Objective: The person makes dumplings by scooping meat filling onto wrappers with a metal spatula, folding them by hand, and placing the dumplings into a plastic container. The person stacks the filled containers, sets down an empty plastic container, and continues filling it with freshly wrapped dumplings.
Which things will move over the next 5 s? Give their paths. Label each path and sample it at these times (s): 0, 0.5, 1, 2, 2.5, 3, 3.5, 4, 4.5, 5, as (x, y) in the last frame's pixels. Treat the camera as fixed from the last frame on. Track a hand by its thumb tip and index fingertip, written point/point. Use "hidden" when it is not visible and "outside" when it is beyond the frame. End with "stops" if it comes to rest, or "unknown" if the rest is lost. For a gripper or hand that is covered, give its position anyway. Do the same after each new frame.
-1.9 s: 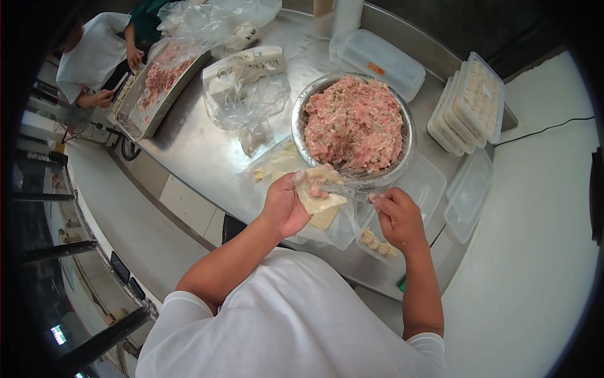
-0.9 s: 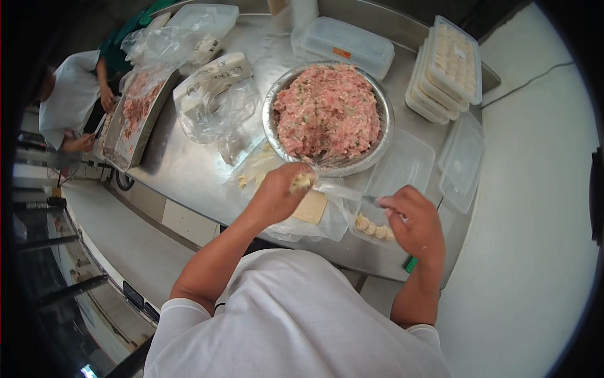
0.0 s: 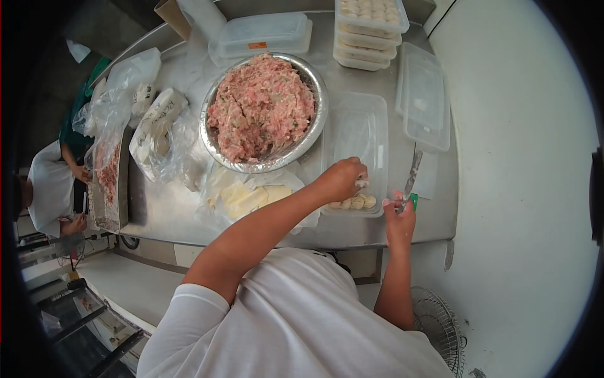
metal spatula: (412, 174) (409, 172) (281, 139) (278, 141) (262, 186) (271, 168) (258, 164) (263, 184) (358, 159) (392, 177)
dumpling wrapper: (361, 182) (371, 192) stops
dumpling wrapper: hidden hidden (240, 195) (248, 199) (241, 190) (227, 175) (232, 172) (238, 178) (277, 174) (355, 196)
left hand: (359, 185)/(366, 177) (359, 195)/(372, 184) (257, 202)/(254, 189) (231, 190)/(242, 184) (216, 184)/(234, 175) (205, 169)/(219, 153) (207, 163)/(222, 148) (258, 186)/(243, 167) (293, 162)/(301, 167) (351, 198)/(361, 188)
right hand: (387, 199)/(394, 189) (387, 196)/(393, 189) (320, 141)/(310, 135) (301, 133)/(296, 130) (296, 182)/(281, 179) (308, 170)/(291, 163) (302, 161)/(283, 154) (308, 188)/(292, 181) (318, 193)/(322, 185) (373, 198)/(377, 190)

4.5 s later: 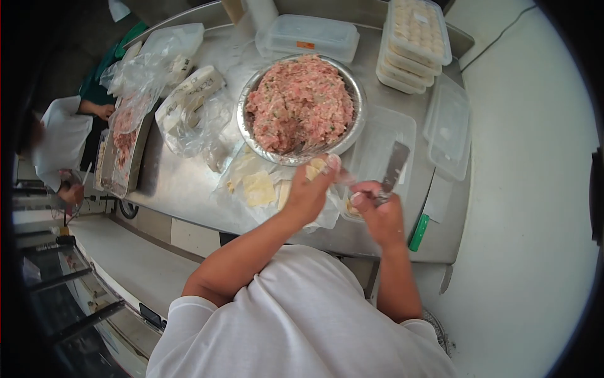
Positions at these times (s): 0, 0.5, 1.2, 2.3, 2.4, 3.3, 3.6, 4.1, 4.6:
metal spatula: (393, 171) (412, 195) (393, 159) (320, 145) (321, 143) (327, 143) (320, 166) (298, 182) (304, 183)
dumpling wrapper: (317, 169) (375, 205) (378, 201) stops
dumpling wrapper: hidden hidden (293, 192) (276, 186) (268, 185) (285, 189) (282, 189) (271, 177) (268, 175)
left hand: (336, 161)/(340, 167) (372, 207)/(384, 199) (345, 193)/(358, 181) (271, 180)/(273, 179) (253, 176)/(259, 175) (270, 174)/(286, 171) (265, 174)/(284, 169) (254, 162)/(275, 159) (288, 185)/(278, 160)
right hand: (351, 195)/(355, 188) (392, 211)/(396, 204) (404, 188)/(403, 174) (348, 137)/(347, 138) (347, 137)/(346, 139) (361, 133)/(359, 136) (359, 163)/(347, 159) (341, 188)/(329, 180) (346, 194)/(332, 183)

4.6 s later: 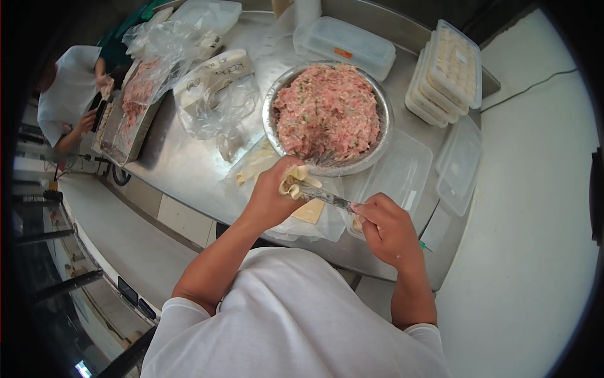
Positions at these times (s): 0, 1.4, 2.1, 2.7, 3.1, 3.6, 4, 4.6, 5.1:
metal spatula: (329, 198) (427, 221) (355, 152) (344, 160) (335, 158) (329, 185) (322, 188) (388, 199) (421, 221)
dumpling wrapper: (294, 181) (377, 218) stops
dumpling wrapper: hidden (308, 202) (313, 206) (311, 205) (277, 190) (296, 181) (291, 179) (320, 180) (378, 233)
left hand: (310, 194)/(306, 167) (370, 217)/(378, 214) (309, 217)/(315, 206) (308, 202)/(309, 195) (257, 173)/(271, 168) (274, 161)/(294, 161) (274, 158)/(292, 153) (336, 186)/(332, 179) (385, 237)/(401, 228)
right hand: (367, 215)/(357, 204) (403, 230)/(404, 226) (383, 165)/(383, 165) (374, 160)/(367, 162) (364, 161)/(357, 158) (366, 193)/(355, 185) (363, 201)/(352, 190) (406, 216)/(405, 205) (388, 233)/(386, 225)

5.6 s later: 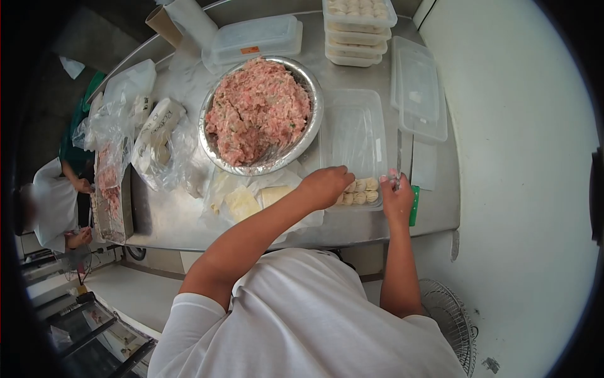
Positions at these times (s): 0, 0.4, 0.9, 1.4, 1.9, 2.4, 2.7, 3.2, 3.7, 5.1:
metal spatula: (398, 161) (405, 161) (339, 130) (275, 145) (274, 147) (268, 176) (263, 181) (271, 185) (360, 157) (347, 145)
dumpling wrapper: (276, 197) (276, 197) (276, 197) (275, 200) (237, 202) (232, 189) (237, 183) (242, 186) (291, 175) (362, 170)
left hand: (335, 189)/(344, 181) (331, 187)/(334, 185) (281, 211)/(284, 198) (284, 215)/(284, 206) (216, 196)/(226, 191) (211, 177)/(225, 166) (217, 173)/(232, 162) (257, 190)/(246, 172) (305, 163)/(302, 149) (311, 200)/(318, 181)
right hand: (383, 175)/(390, 171) (383, 171)/(387, 171) (371, 144)/(363, 132) (300, 131)/(301, 135) (303, 133)/(301, 136) (304, 169)/(289, 165) (305, 175)/(290, 171) (311, 184)/(297, 178) (322, 193)/(326, 188) (368, 166)/(356, 149)

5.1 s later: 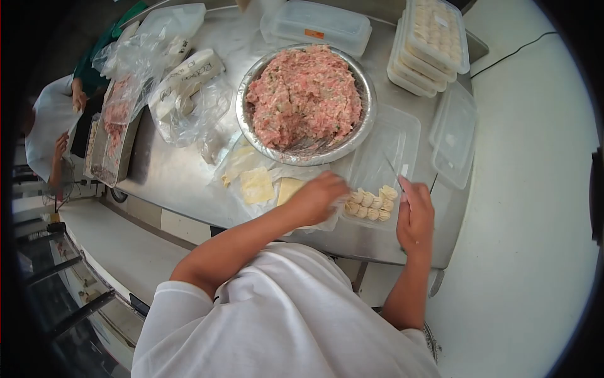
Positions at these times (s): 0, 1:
metal spatula: (393, 169) (331, 147)
left hand: (334, 206)/(348, 191) (297, 205)/(300, 197)
right hand: (404, 195)/(400, 177) (364, 140)/(357, 140)

